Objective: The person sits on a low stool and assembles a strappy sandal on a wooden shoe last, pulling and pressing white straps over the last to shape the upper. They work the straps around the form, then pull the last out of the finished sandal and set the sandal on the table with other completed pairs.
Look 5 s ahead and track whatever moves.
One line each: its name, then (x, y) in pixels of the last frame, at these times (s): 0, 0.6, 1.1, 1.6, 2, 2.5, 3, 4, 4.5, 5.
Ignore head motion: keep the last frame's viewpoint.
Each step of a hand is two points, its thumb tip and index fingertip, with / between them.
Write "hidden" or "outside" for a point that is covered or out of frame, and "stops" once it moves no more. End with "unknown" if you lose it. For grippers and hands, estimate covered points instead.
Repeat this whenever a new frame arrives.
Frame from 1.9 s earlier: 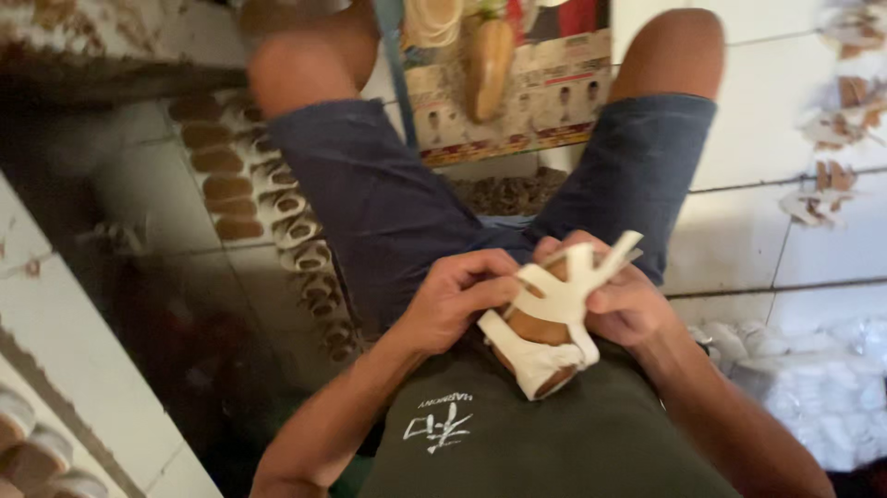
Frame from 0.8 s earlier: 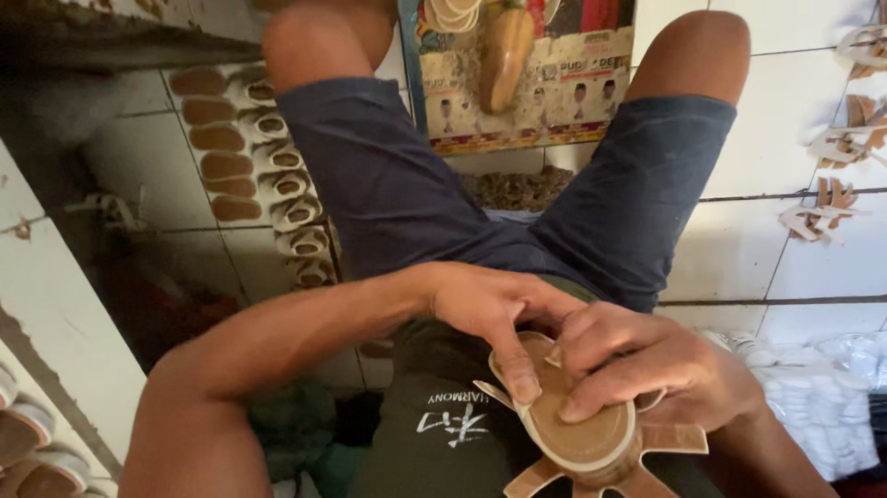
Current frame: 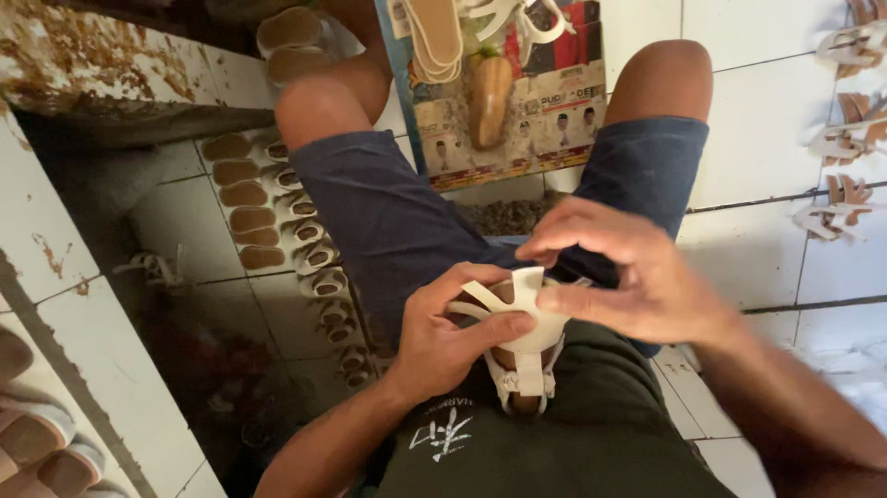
white strappy sandal on a wooden last: (524, 336) (532, 349) (526, 351) (530, 375) (531, 382) (494, 345) (499, 368) (514, 368) (529, 351) (546, 366)
left hand: (520, 323)/(510, 285) (532, 347)/(515, 302) (523, 348)/(512, 302) (532, 390)/(514, 335) (528, 393)/(515, 338) (461, 328)/(459, 288) (477, 368)/(474, 314) (504, 365)/(497, 311) (534, 350)/(491, 247) (510, 322)/(518, 325)
right hand: (539, 306)/(523, 260) (535, 276)/(557, 286) (548, 300)/(545, 277) (571, 343)/(545, 328) (568, 373)/(549, 344) (524, 303)/(508, 293) (519, 314)/(506, 309) (528, 310)/(523, 317) (563, 300)/(554, 202) (584, 352)/(583, 208)

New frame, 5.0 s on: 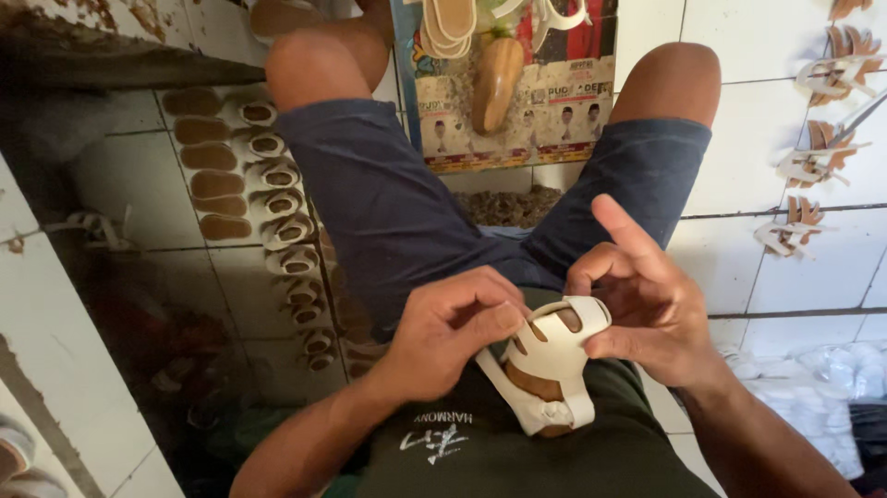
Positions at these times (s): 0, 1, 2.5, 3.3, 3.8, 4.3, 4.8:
white strappy sandal on a wooden last: (549, 362) (537, 373) (498, 190) (482, 200) (535, 107) (470, 123) (376, 175)
left hand: (512, 316)/(518, 319) (511, 330)/(509, 329) (475, 190)/(485, 162) (446, 206)/(462, 161) (540, 171)/(516, 147) (434, 183)/(412, 165) (375, 181)/(365, 168)
right hand: (591, 351)/(600, 204) (561, 380)/(583, 230) (531, 236)/(556, 174) (507, 259)/(544, 209) (603, 145)/(582, 132) (493, 204)/(512, 161) (380, 166)/(384, 154)

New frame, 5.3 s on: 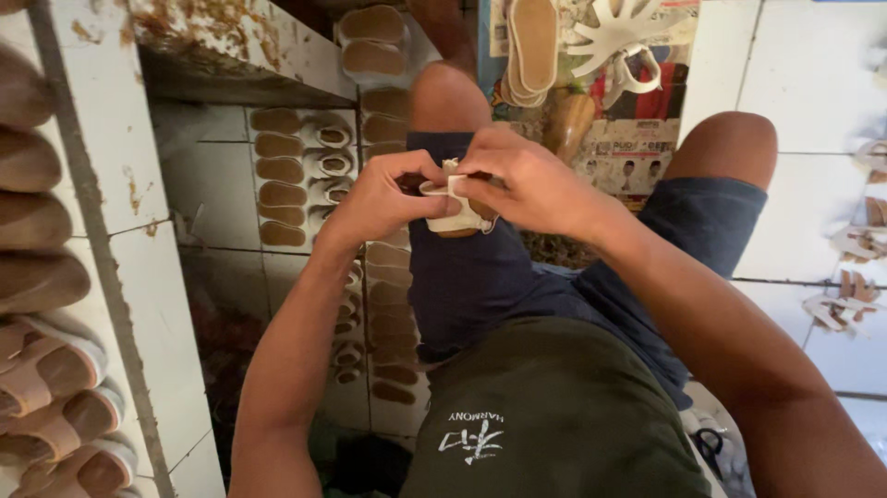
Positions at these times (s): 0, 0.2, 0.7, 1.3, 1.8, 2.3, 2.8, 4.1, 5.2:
white strappy sandal on a wooden last: (459, 205) (453, 203) (464, 206) (477, 235) (481, 235) (518, 195) (506, 191) (481, 218) (478, 233)
left hand: (453, 206)/(441, 197) (454, 206)/(444, 195) (461, 233)/(449, 207) (461, 267)/(452, 246) (466, 271)/(447, 253) (465, 245)/(472, 237) (458, 224)/(515, 214) (471, 249)/(453, 232) (474, 262)/(464, 214)
right hand: (460, 192)/(459, 180) (456, 195)/(460, 183) (468, 218)/(468, 153) (473, 255)/(477, 209) (467, 210)/(466, 200) (525, 180)/(506, 139) (497, 135)/(478, 152) (477, 205)/(464, 178) (483, 223)/(469, 189)

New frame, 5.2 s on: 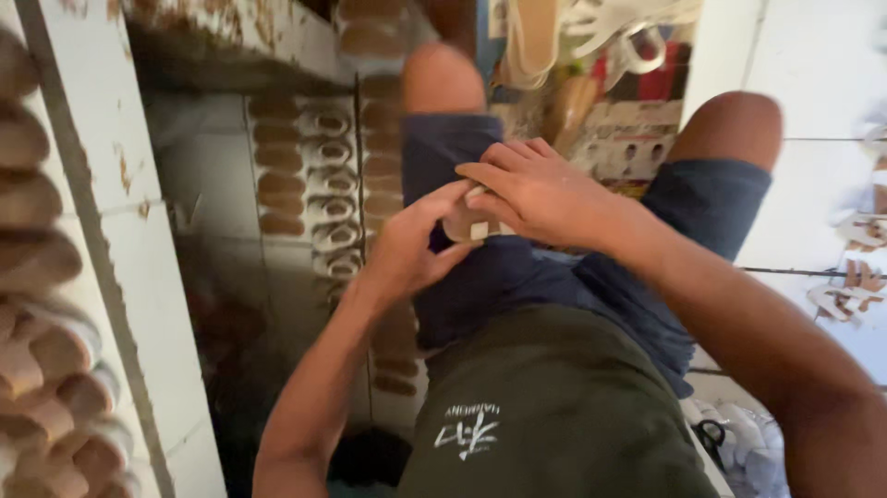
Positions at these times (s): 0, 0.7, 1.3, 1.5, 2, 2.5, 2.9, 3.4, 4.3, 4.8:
white strappy sandal on a wooden last: (477, 217) (600, 136) (564, 163) (555, 200) (544, 263) (539, 275) (543, 283) (518, 264) (351, 180) (317, 107)
left hand: (472, 247)/(462, 197) (571, 188)/(564, 115) (535, 160)/(549, 123) (538, 204)/(534, 165) (533, 238)/(552, 227) (538, 256)/(550, 251) (546, 267)/(547, 259) (494, 239)/(534, 208) (331, 181)/(333, 168) (321, 86)/(297, 93)
right hand: (482, 207)/(467, 172) (603, 190)/(606, 127) (605, 182)/(594, 121) (575, 197)/(565, 164) (575, 232)/(551, 211) (564, 261)/(544, 227) (562, 260)/(553, 253) (603, 202)/(584, 185) (789, 179)/(792, 178) (786, 181)/(791, 179)

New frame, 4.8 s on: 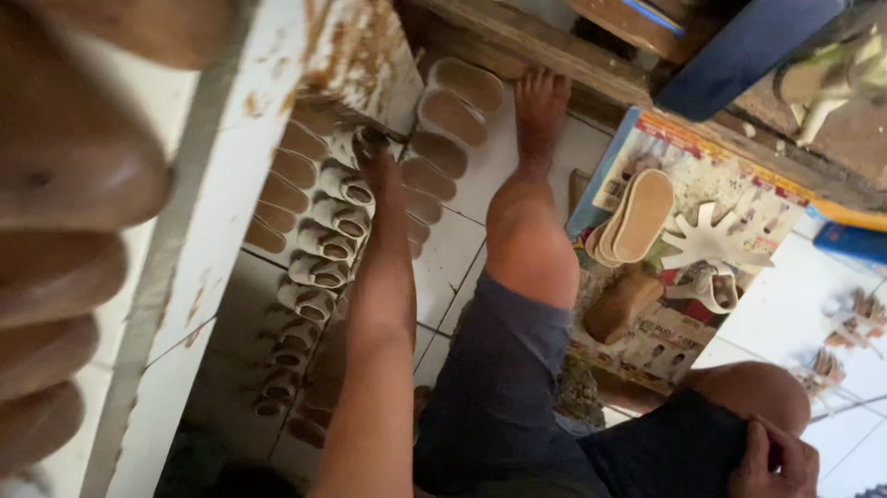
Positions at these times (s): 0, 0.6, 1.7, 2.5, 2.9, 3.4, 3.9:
white strappy sandal on a wooden last: (363, 142) (377, 159) stops
wooden shoe last: (622, 304) (627, 300) (759, 453) outside outside (706, 434) (631, 385)
white fan-shaped sandal upper: (711, 253) (711, 253) (711, 253) (711, 253) (711, 253) (711, 253) (664, 308)
tan and cream insole: (642, 216) (642, 216) (614, 305) (729, 389) (730, 410) (637, 377) (594, 347)
left hand: (379, 127)/(349, 119) (585, 244)/(584, 204) (606, 308)/(613, 270) outside/(767, 371) outside/(782, 396) (631, 417)/(613, 290) (581, 362)/(566, 265)
right hand: (754, 417)/(757, 416) (585, 315)/(613, 283) (686, 424)/(712, 378) (695, 458)/(774, 464) (696, 479)/(776, 483) (652, 374)/(695, 349) (663, 341)/(675, 333)

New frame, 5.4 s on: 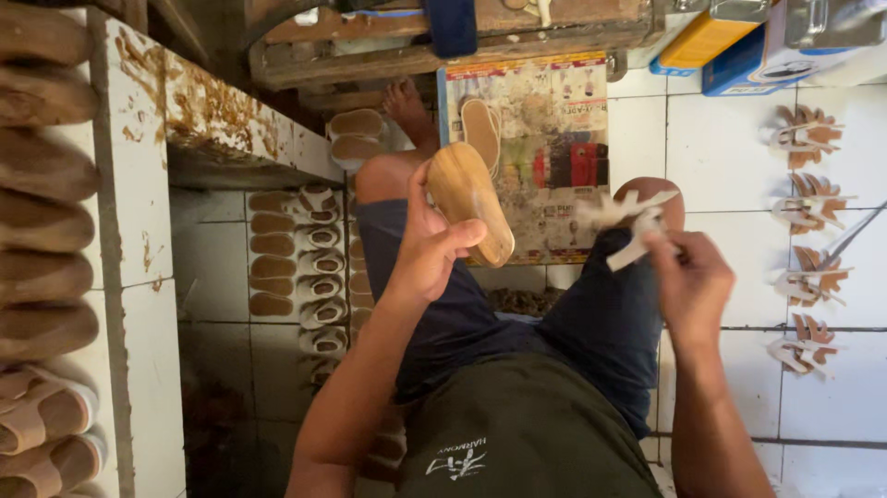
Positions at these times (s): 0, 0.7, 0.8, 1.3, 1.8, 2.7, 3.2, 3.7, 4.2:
wooden shoe last: (468, 202) (523, 241) (528, 242) (535, 264) (535, 273) (529, 359) (534, 390) (536, 404) (536, 403)
white fan-shaped sandal upper: (628, 221) (514, 202) (517, 199) (535, 205) (535, 219) (541, 314) (549, 347) (544, 343) (542, 338)
left hand: (474, 227)/(439, 163) (501, 257)/(495, 207) (522, 266)/(509, 201) (541, 270)/(531, 210) (540, 288)/(516, 196) (531, 403)/(527, 298) (533, 453)/(526, 338) (530, 388)/(526, 348) (525, 392)/(520, 351)
right hand: (647, 233)/(653, 231) (527, 269)/(547, 266) (524, 269)/(545, 267) (557, 259)/(558, 249) (584, 266)/(608, 253) (548, 344)/(544, 334) (542, 395)/(541, 361) (541, 394)/(537, 368) (541, 393)/(530, 362)

